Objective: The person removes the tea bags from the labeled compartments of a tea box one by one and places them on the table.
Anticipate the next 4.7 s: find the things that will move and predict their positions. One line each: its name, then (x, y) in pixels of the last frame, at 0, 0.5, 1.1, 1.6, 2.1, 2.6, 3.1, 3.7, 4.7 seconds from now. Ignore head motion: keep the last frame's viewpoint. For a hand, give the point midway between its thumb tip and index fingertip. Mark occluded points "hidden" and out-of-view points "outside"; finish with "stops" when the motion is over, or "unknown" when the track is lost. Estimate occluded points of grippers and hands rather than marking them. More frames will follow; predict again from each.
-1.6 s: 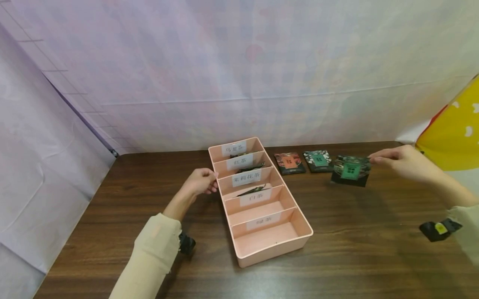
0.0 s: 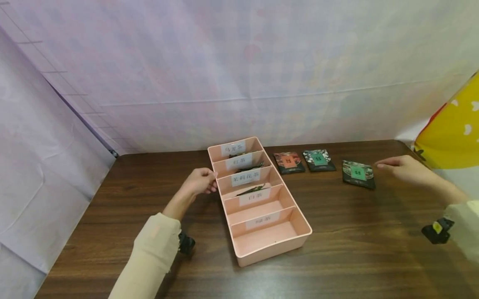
dark tea bag with green label: (358, 174) (358, 174) (353, 167) (348, 162) stops
right hand: (380, 163) (368, 176) (364, 172) (361, 165) (358, 161) (358, 161) (358, 160) (356, 156) (332, 148)

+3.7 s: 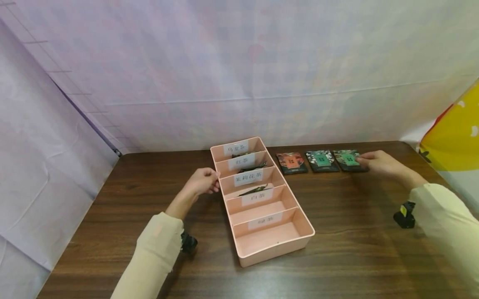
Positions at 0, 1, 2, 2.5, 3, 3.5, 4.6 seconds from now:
right hand: (360, 157) (336, 149) (306, 154) (288, 168) (277, 181) (278, 185) (276, 180)

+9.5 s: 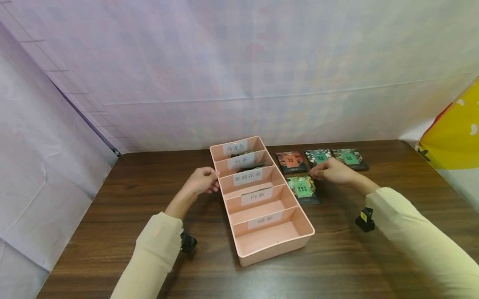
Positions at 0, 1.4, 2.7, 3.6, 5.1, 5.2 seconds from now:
light green floral tea bag: (302, 189) (306, 198) stops
right hand: (317, 172) (313, 162) (284, 183) (278, 189) (278, 186) (278, 185)

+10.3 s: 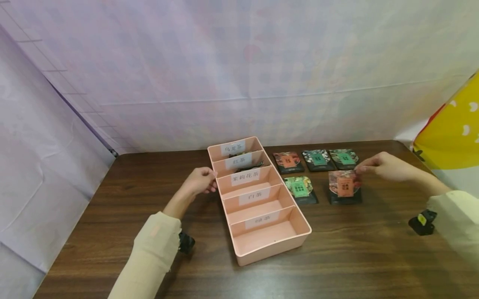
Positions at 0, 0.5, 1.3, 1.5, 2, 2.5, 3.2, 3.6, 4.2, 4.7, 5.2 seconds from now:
dark tea bag with red label: (345, 187) (339, 185) (332, 187) stops
right hand: (360, 170) (352, 169) (342, 172) (342, 172) (342, 170) (336, 163) (321, 158) (308, 158) (290, 160) (280, 162) (274, 161)

